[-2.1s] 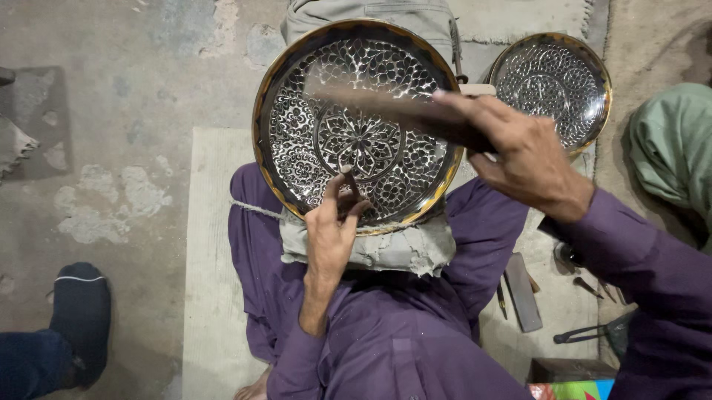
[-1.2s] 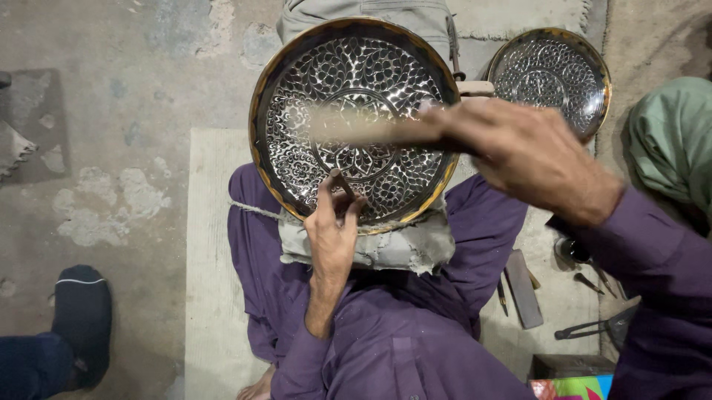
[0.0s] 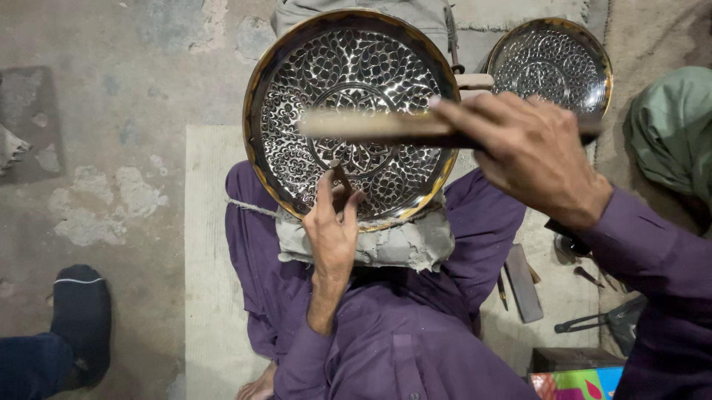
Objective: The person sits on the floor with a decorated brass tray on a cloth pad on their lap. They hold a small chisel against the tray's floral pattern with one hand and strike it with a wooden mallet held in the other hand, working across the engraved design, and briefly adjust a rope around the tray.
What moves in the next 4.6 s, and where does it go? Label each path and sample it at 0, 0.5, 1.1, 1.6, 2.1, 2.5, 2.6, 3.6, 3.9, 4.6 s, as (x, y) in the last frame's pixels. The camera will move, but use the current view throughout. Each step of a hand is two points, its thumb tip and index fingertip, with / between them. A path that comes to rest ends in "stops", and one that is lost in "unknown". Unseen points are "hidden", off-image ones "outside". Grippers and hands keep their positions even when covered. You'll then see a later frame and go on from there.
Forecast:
long wooden mallet stick: (447, 128) (451, 130) (411, 106) (410, 103) (408, 103) (445, 128) (413, 112) (524, 125) (458, 122) (437, 126)
small chisel: (343, 179) (344, 178) (344, 177) (343, 177) (343, 178) (343, 184) (343, 184) (355, 177) (362, 177) (362, 171)
left hand: (355, 194)/(337, 168) (354, 196)/(336, 167) (353, 197)/(335, 168) (353, 198)/(336, 169) (354, 198)/(336, 170) (359, 200)/(336, 172) (356, 202)/(336, 171) (366, 197)/(353, 162) stops
right hand: (473, 134)/(440, 101) (479, 135)/(442, 103) (468, 146)/(440, 93) (469, 149)/(443, 92) (461, 146)/(438, 94) (474, 137)/(437, 102) (474, 141)/(441, 90) (451, 207)/(458, 176) (436, 206)/(431, 175) (478, 128)/(456, 103)

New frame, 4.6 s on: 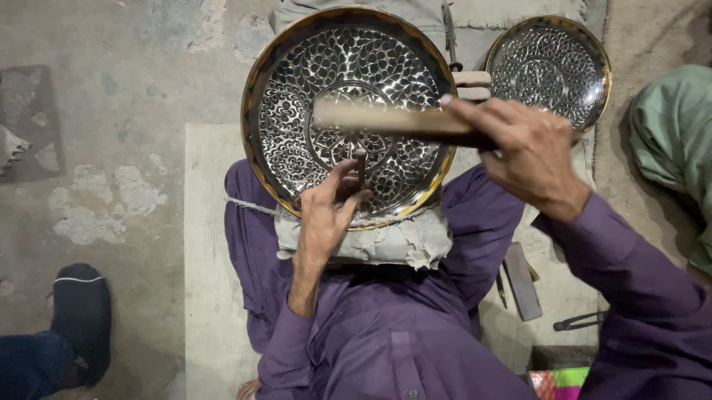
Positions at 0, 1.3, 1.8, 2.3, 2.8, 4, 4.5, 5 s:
long wooden mallet stick: (436, 124) (474, 132) (455, 134) (457, 113) (454, 98) (442, 129) (458, 144) (472, 133)
right hand: (477, 127)/(455, 102) (495, 130)/(462, 107) (491, 144)/(462, 121) (497, 151)/(469, 110) (489, 150)/(476, 97) (490, 137)/(464, 112) (495, 150)/(468, 123) (419, 221)/(423, 206)

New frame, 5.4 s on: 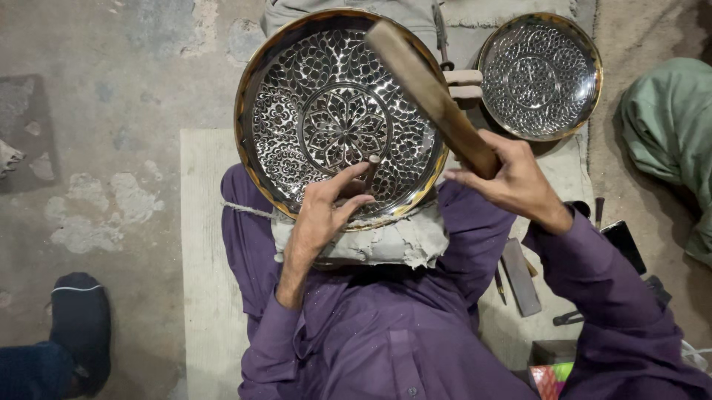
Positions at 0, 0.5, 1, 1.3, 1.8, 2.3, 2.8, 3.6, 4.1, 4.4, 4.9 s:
long wooden mallet stick: (443, 113) (435, 138) (454, 154) (459, 138) (463, 139) (484, 79) (446, 135) (454, 135) (453, 139) (463, 114) (460, 116)
right hand: (447, 181)/(460, 156) (477, 149)/(460, 124) (484, 165)/(467, 138) (497, 155)/(477, 123) (483, 142)/(465, 114) (474, 141)/(467, 112) (489, 149)/(474, 122) (480, 163)/(470, 133) (484, 163)/(467, 137) (476, 167)/(469, 141) (470, 171)/(465, 138)

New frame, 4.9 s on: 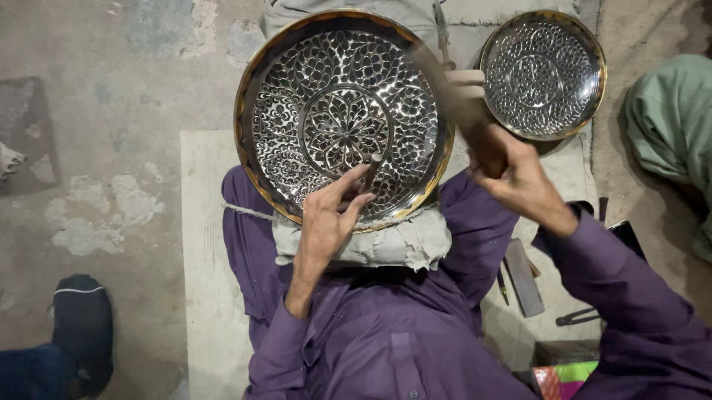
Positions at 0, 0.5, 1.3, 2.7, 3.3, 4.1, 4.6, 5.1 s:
long wooden mallet stick: (463, 116) (463, 161) (495, 135) (474, 116) (468, 162) (473, 173) stops
left hand: (370, 195)/(366, 163) (364, 187)/(360, 156) (374, 208)/(380, 173) (372, 203)/(369, 169) (372, 203)/(371, 169) (377, 203)/(376, 169) stops
right hand: (473, 171)/(468, 138) (495, 179)/(481, 149) (486, 198)/(489, 146) (492, 175)/(482, 124) (498, 185)/(481, 141) (499, 186)/(490, 143) (498, 192)/(489, 149) (498, 193)/(487, 152)

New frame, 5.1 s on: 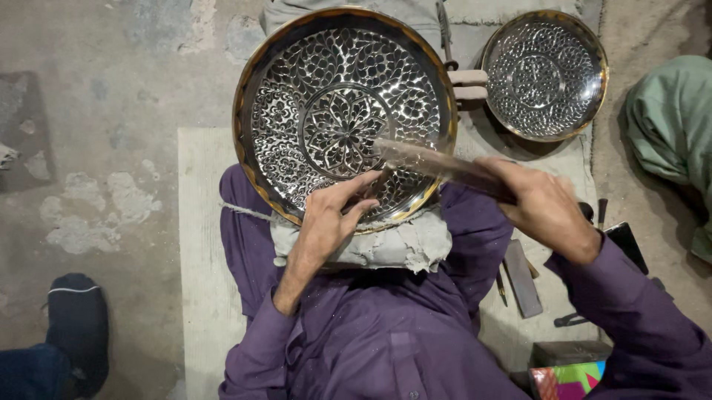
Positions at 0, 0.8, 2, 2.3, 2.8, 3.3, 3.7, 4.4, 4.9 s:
long wooden mallet stick: (473, 178) (479, 179) (456, 152) (469, 161) (469, 163) (463, 151) (465, 156) (479, 126) (477, 138)
small chisel: (380, 180) (381, 181) (364, 182) (365, 183) (367, 184) (367, 185) stops
left hand: (376, 203)/(377, 168) (375, 201)/(378, 169) (369, 207)/(361, 173) (367, 206)/(361, 172) (371, 209)/(362, 176) (368, 206)/(361, 174) (370, 208)/(363, 176) stops
right hand: (498, 194)/(487, 153) (502, 201)/(488, 162) (497, 175)/(465, 132) (497, 181)/(470, 134) (497, 183)/(470, 131) (494, 182)/(476, 127) (500, 187)/(474, 135) (492, 188)/(484, 134) (494, 194)/(487, 141)

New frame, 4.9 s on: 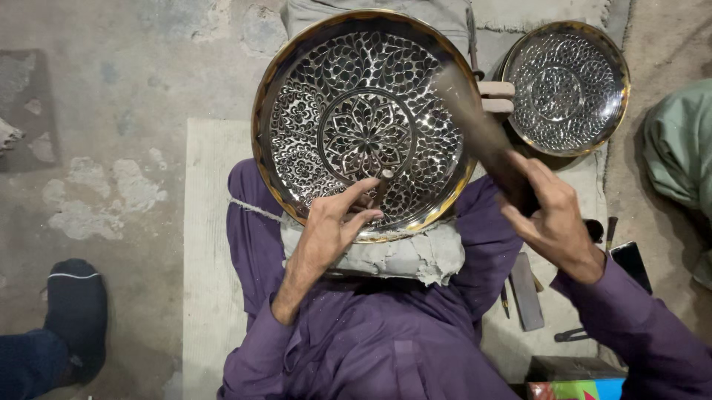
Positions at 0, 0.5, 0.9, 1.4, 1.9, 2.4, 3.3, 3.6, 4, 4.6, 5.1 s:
long wooden mallet stick: (492, 147) (494, 151) (481, 188) (485, 191) (489, 192) (487, 192) (464, 143) (465, 127) (477, 155) (518, 162) (488, 141)
small chisel: (382, 189) (384, 189) (383, 190) (386, 191) (389, 191) (390, 190) (370, 179) (370, 173) (373, 170) (383, 173) (383, 174)
left hand: (381, 215)/(378, 178) (380, 215)/(378, 180) (378, 213)/(379, 179) (380, 214)/(383, 178) (381, 213)/(384, 180) (383, 211)/(386, 177) (370, 201)/(366, 168) (368, 199)/(364, 165) (373, 193)/(369, 160) (385, 197)/(381, 159) (383, 199)/(381, 163)
right hand: (504, 205)/(502, 151) (501, 209)/(506, 155) (510, 217)/(494, 167) (508, 220)/(497, 170) (512, 223)/(499, 172) (506, 219)/(499, 174) (506, 164)/(477, 118) (495, 154)/(476, 112) (504, 162)/(481, 127) (443, 225)/(446, 190) (513, 183)/(507, 128)

